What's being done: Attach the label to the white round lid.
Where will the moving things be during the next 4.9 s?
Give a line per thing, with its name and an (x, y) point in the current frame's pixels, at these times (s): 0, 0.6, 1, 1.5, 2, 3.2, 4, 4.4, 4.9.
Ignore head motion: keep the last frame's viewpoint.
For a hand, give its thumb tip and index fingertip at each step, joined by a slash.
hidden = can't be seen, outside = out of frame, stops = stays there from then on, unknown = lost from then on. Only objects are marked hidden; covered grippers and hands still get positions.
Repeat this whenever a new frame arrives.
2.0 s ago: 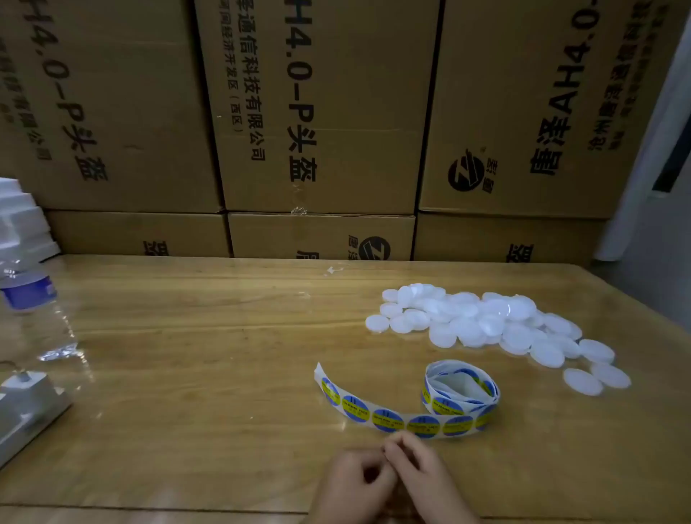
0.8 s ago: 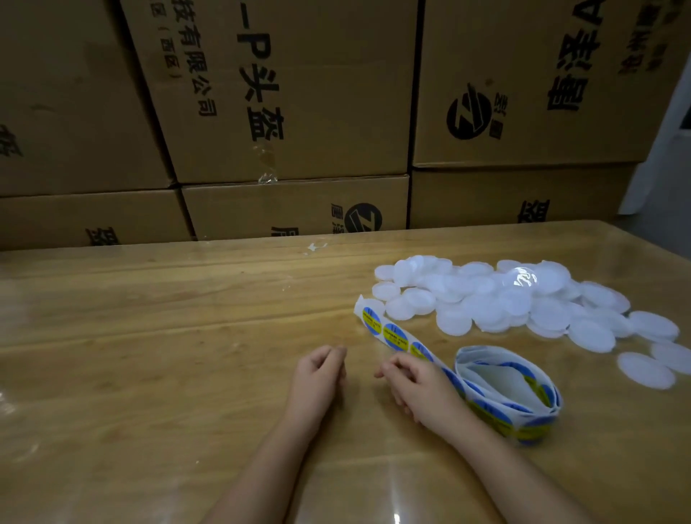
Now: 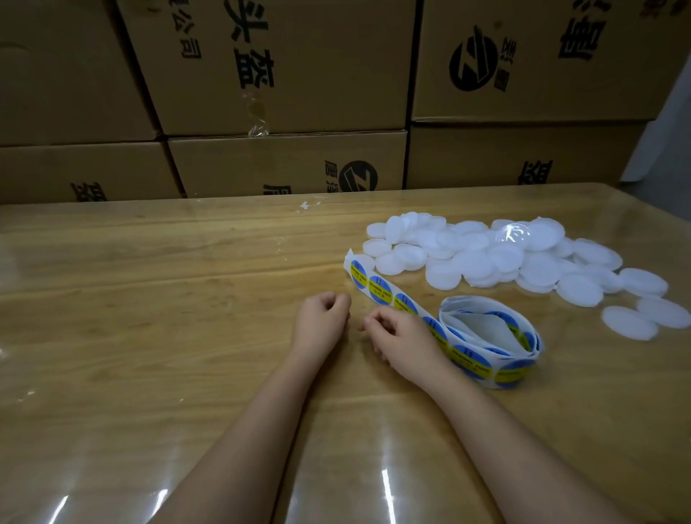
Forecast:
roll of blue and yellow labels on white backing strip: (480, 340) (480, 340) (520, 334) (516, 337) (512, 336) (501, 332) (496, 331) stops
white round plastic lid: (364, 261) (364, 261) (364, 261) (360, 262) (330, 309) (326, 320) (326, 308) (326, 308) (308, 299)
round blue and yellow label: (358, 274) (358, 274) (388, 275) (395, 272) (381, 274) (348, 302) (339, 295) (337, 297) (366, 269)
round blue and yellow label: (380, 290) (380, 290) (419, 284) (418, 289) (401, 293) (377, 303) (360, 302) (359, 299) (358, 295)
left hand: (343, 298)/(344, 322) (348, 284)/(345, 310) (301, 302)/(298, 329) (309, 293)/(307, 318) (313, 302)/(308, 306) (326, 298)/(331, 307) (331, 296)/(337, 304) (329, 296)/(336, 303) (311, 288)/(316, 292)
right hand: (364, 318)/(360, 332) (374, 308)/(365, 317) (420, 298)/(408, 301) (324, 286)/(338, 261) (331, 321)/(317, 314) (384, 289)/(381, 278) (337, 309)/(345, 301) (347, 304)/(346, 304) (382, 276)/(377, 278)

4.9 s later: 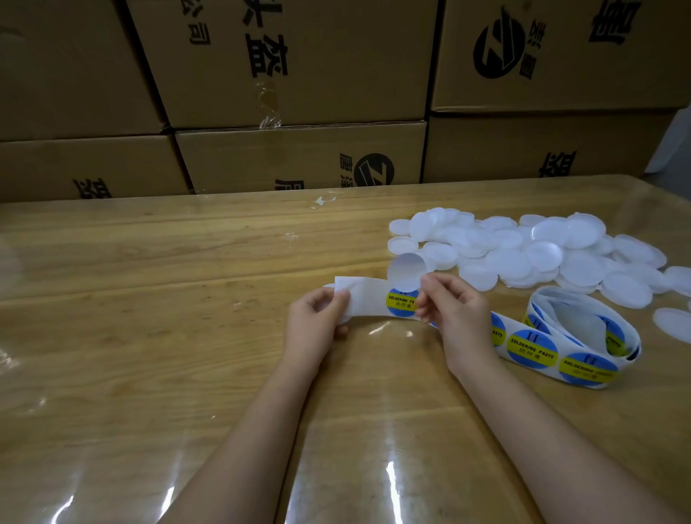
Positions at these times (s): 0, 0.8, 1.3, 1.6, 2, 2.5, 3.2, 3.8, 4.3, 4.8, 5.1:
white round plastic lid: (337, 303) (368, 300) (377, 299) (377, 299) (379, 301) (379, 301) (374, 302) (373, 300) (372, 311) (378, 299) (378, 303)
round blue and yellow label: (407, 272) (393, 277) (390, 292) (385, 297) (382, 301) (382, 301) (376, 302) (374, 300) (372, 310) (377, 298) (378, 302)
left hand: (344, 291)/(350, 296) (360, 302)/(366, 295) (362, 301)/(373, 296) (363, 300)/(375, 295) (366, 302)/(376, 298) (368, 302)/(377, 297) (363, 298)/(370, 294) (358, 294)/(368, 285) (360, 293)/(376, 298) (371, 305)/(369, 275) (368, 299)/(374, 278)
right hand: (423, 278)/(418, 281) (417, 279)/(409, 275) (400, 290)/(403, 279) (395, 294)/(400, 284) (392, 297)/(396, 287) (392, 298)/(396, 288) (382, 295)/(392, 292) (382, 308)/(382, 288) (379, 303)/(373, 290) (382, 303)/(379, 280) (386, 301)/(383, 291)

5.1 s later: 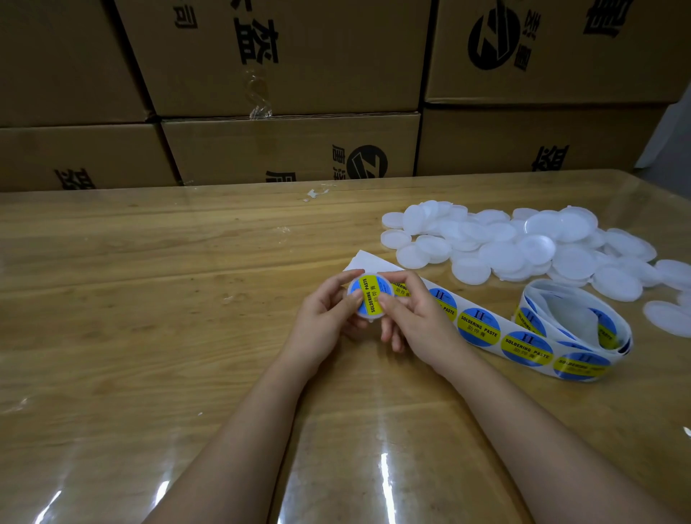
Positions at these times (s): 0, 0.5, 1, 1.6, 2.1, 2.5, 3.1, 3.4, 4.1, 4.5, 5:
white round plastic lid: (370, 296) (362, 311) (368, 292) (370, 294) (376, 303) (373, 295) (369, 294) (373, 299) (368, 309) (299, 290) (284, 289)
round blue and yellow label: (370, 296) (362, 310) (368, 292) (370, 294) (376, 303) (373, 295) (369, 294) (373, 299) (368, 309) (300, 289) (285, 286)
left hand: (360, 293)/(367, 271) (353, 290)/(369, 288) (366, 299)/(361, 275) (355, 287)/(364, 274) (363, 288)/(376, 276) (376, 302)/(362, 269) (358, 288)/(361, 270) (360, 290)/(368, 272) (357, 286)/(364, 288) (299, 292)/(287, 268) (303, 297)/(289, 297)
right hand: (378, 294)/(375, 284) (370, 301)/(375, 301) (370, 301)/(375, 303) (380, 289)/(375, 313) (382, 281)/(380, 320) (383, 283)/(378, 294) (383, 286)/(390, 315) (385, 281)/(386, 315) (368, 294)/(378, 313) (387, 286)/(384, 302) (384, 289)/(381, 304)

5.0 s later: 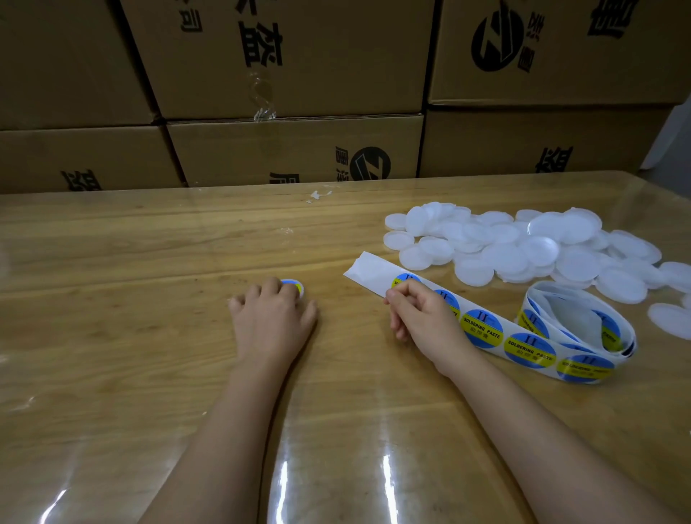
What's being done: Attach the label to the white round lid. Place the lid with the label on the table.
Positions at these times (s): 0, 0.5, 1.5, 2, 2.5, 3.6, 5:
roll of blue and yellow labels on white backing strip: (555, 334) (555, 334) (551, 331) (546, 329) (547, 326) (544, 330) (540, 338)
white round plastic lid: (287, 290) (267, 275) stops
round blue and yellow label: (288, 286) (267, 273) stops
white round plastic lid: (474, 271) (474, 271) (472, 267) (413, 281) (391, 288) (367, 287) (364, 284)
round blue and yellow label: (407, 287) (407, 287) (401, 319) (391, 321) (385, 327) (376, 346) (353, 339)
left hand: (306, 298)/(292, 298) (291, 296)/(284, 289) (366, 316)/(354, 330) (365, 316)/(354, 331) (365, 308)/(358, 305) (357, 297)/(346, 307) (355, 299)/(353, 308)
right hand: (386, 290)/(383, 305) (409, 275)/(407, 289) (425, 291)/(445, 282) (394, 302)/(395, 279) (405, 295)/(403, 298) (391, 319)/(377, 311) (361, 324)/(351, 311)

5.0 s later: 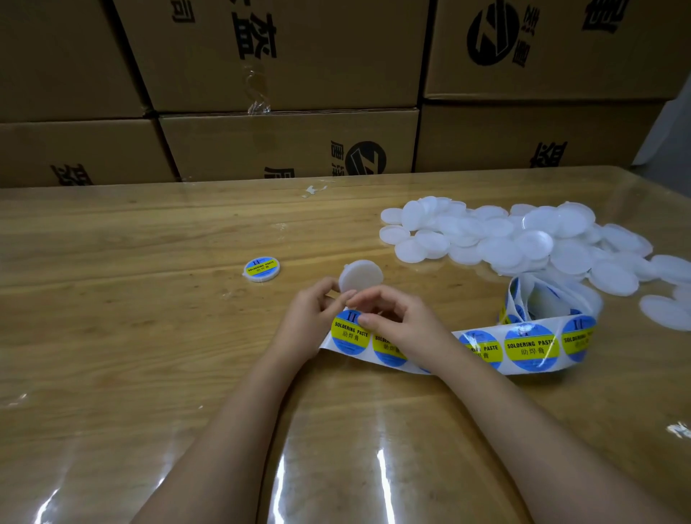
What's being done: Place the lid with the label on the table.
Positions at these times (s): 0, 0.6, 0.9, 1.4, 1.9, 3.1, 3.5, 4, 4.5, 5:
white round plastic lid: (361, 278) (346, 278) (339, 276) (341, 255) (369, 279) (372, 284) (376, 286) (368, 276) (378, 280) (383, 291)
round blue and yellow label: (350, 332) (356, 329) (375, 300) (393, 267) (377, 281) (376, 285) (379, 287) (370, 276) (381, 280) (384, 291)
left hand: (351, 293)/(349, 302) (341, 287)/(336, 299) (335, 286)/(329, 300) (331, 269)/(332, 255) (359, 291)/(365, 281) (363, 296)/(369, 286) (368, 299)/(376, 284) (355, 283)/(364, 282) (361, 284)/(371, 293) (360, 287)/(374, 296)
right hand: (357, 317)/(347, 305) (356, 312)/(355, 310) (377, 288)/(375, 283) (403, 268)/(406, 260) (392, 277)/(392, 273) (392, 279)/(388, 276) (390, 279)/(394, 277) (382, 279)/(390, 272) (366, 289)/(379, 267) (397, 268)/(390, 287)

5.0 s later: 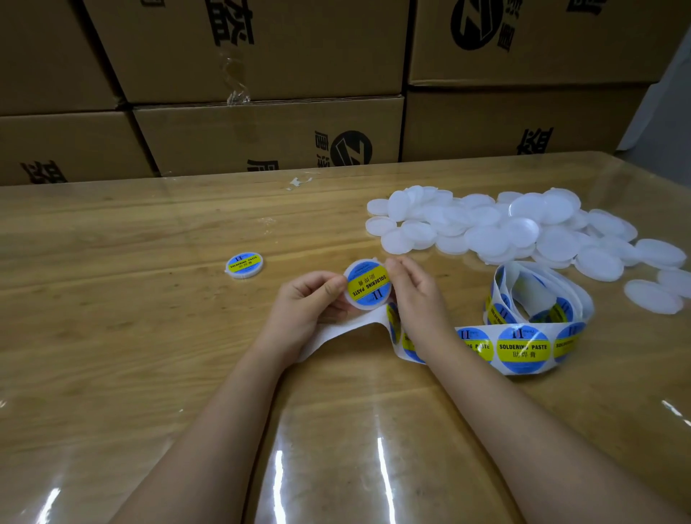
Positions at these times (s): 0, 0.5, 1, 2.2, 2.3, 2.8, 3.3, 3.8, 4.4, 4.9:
white round plastic lid: (367, 284) (355, 282) (353, 281) (351, 279) (350, 279) (354, 281) (350, 278) (352, 269) stops
round blue and yellow label: (368, 284) (356, 283) (354, 281) (352, 279) (351, 279) (355, 281) (351, 279) (353, 270) stops
left hand: (344, 280)/(358, 289) (352, 291)/(352, 275) (340, 276)/(354, 273) (342, 283)/(335, 267) (342, 281)/(335, 266) (341, 278)/(344, 261) (339, 280)/(327, 268) (344, 283)/(341, 250) (339, 277)/(345, 249) (346, 286)/(337, 268)
right hand: (382, 260)/(375, 280) (358, 279)/(365, 285) (369, 266)/(350, 271) (355, 293)/(355, 256) (357, 288)/(355, 254) (364, 276)/(364, 265) (354, 291)/(354, 275) (360, 279)/(351, 275) (364, 274)/(357, 278) (359, 287)/(359, 280)

